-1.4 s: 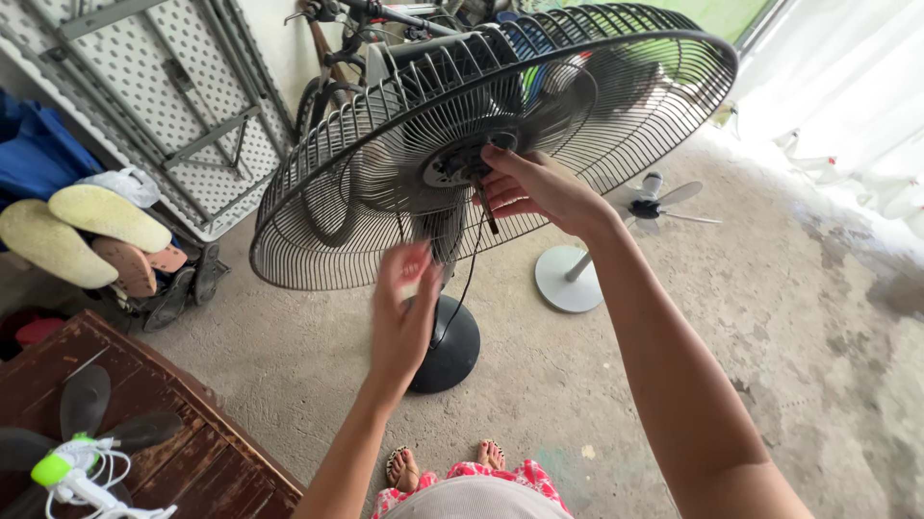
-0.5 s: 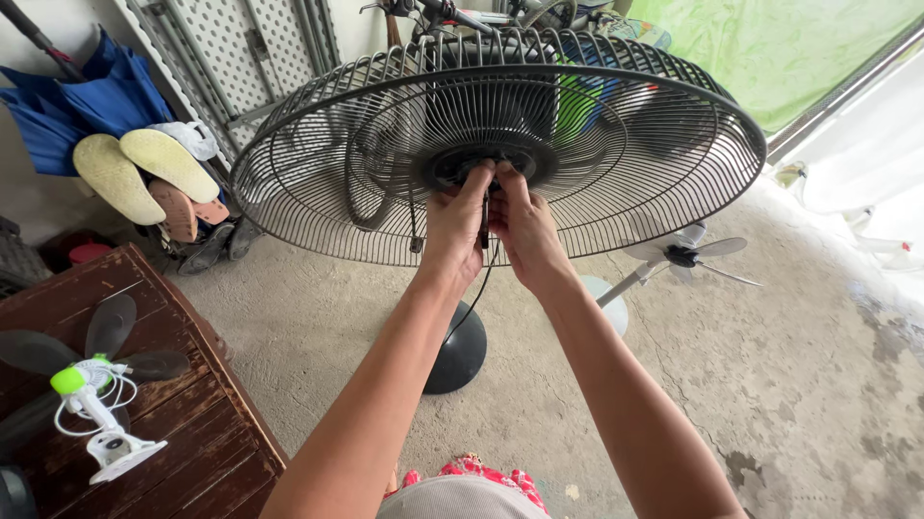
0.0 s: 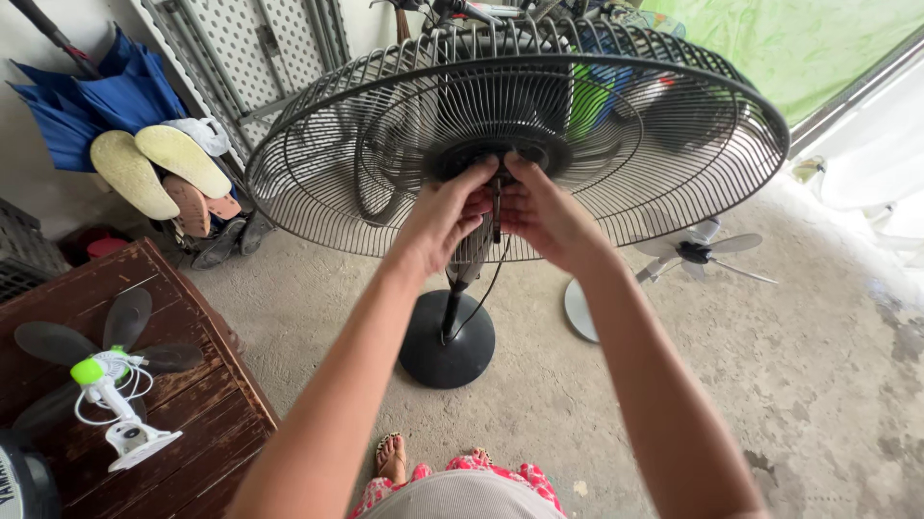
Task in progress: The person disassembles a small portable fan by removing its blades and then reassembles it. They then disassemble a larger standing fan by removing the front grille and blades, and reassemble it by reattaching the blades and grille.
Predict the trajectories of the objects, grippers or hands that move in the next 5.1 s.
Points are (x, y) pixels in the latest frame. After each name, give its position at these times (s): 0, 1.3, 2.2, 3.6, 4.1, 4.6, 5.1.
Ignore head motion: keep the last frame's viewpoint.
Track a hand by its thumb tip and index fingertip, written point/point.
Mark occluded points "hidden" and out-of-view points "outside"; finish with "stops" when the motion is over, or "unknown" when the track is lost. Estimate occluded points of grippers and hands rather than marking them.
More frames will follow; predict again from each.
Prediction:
black wire rear fan grille: (508, 150) (508, 150) (508, 150) (513, 134) (512, 129) (519, 136) (513, 137)
black plastic ring lock nut: (497, 164) (471, 160) (499, 153) (506, 152) (497, 147) (509, 157) (507, 164)
left hand: (489, 168)/(488, 183) (445, 172)/(495, 171) (375, 237)/(321, 226) (330, 194)/(348, 195) (330, 193)/(347, 200) (329, 200)/(348, 198) (326, 206)/(345, 213)
right hand: (512, 159)/(491, 182) (483, 149)/(499, 159) (471, 162)/(522, 154) (535, 148)/(512, 160) (526, 129)/(520, 149) (502, 164)/(535, 163) (478, 179)/(532, 165)

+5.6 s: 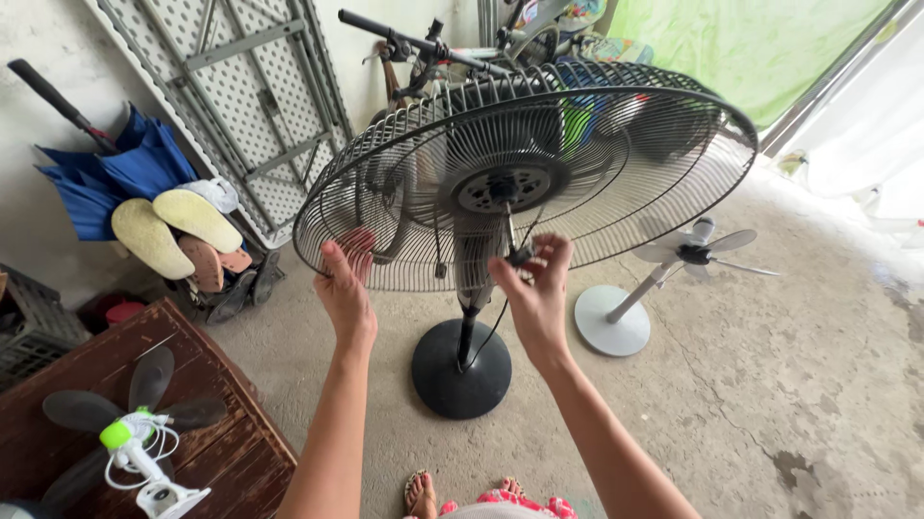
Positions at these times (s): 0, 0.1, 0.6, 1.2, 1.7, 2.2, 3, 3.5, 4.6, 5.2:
black wire rear fan grille: (515, 179) (512, 177) (554, 268) (450, 420) outside outside outside outside outside outside
black plastic ring lock nut: (520, 255) (519, 269) (573, 313) (512, 415) outside outside outside outside outside outside
left hand: (330, 245)/(363, 255) (326, 252)/(360, 251) (331, 320)/(350, 363) outside outside outside outside outside outside outside
right hand: (492, 263)/(533, 241) (496, 279)/(533, 253) (553, 325)/(587, 291) (511, 440)/(508, 393) outside outside outside outside outside outside

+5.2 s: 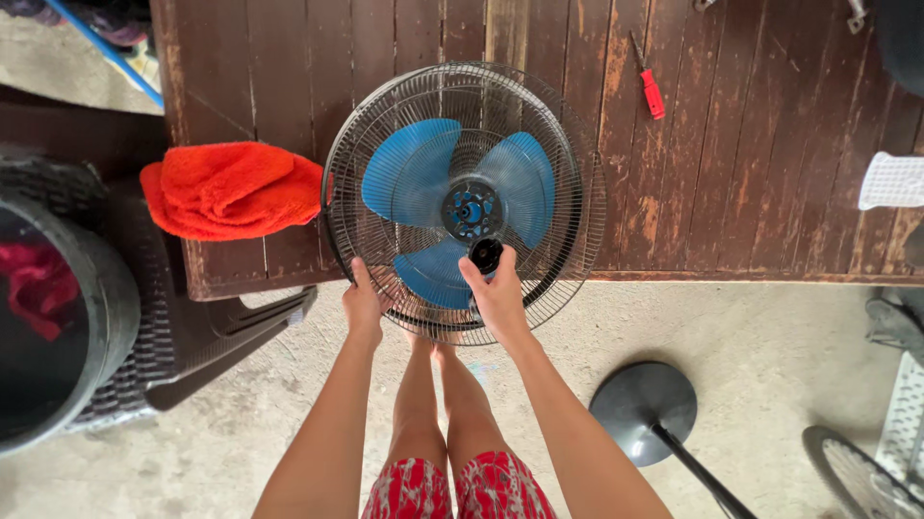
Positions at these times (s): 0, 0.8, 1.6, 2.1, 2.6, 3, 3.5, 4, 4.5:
black wire rear fan grille: (469, 209) (455, 230) stops
black plastic ring lock nut: (475, 303) (285, 460) hidden hidden hidden hidden hidden hidden hidden
black round blade cap: (487, 255) (218, 410) (22, 374) (98, 314) (84, 317) (72, 319) (96, 329) (78, 334) (58, 339)
dark red washcloth: (35, 283) (35, 283) (35, 283) (34, 254) outside outside (51, 281) outside (21, 292)
left hand: (358, 261)/(384, 271) (163, 371)/(229, 332) outside/(25, 333) (77, 290)/(100, 283) (57, 278)/(74, 273) (49, 299)/(89, 289) (70, 298)/(98, 297) (61, 300)/(99, 289) (29, 311)/(73, 304)
right hand: (462, 260)/(481, 253) (206, 462)/(219, 396) (124, 310)/(130, 305) (80, 291)/(57, 251) outside outside/(4, 294) (64, 305)/(72, 273) outside (46, 299)/(46, 270)

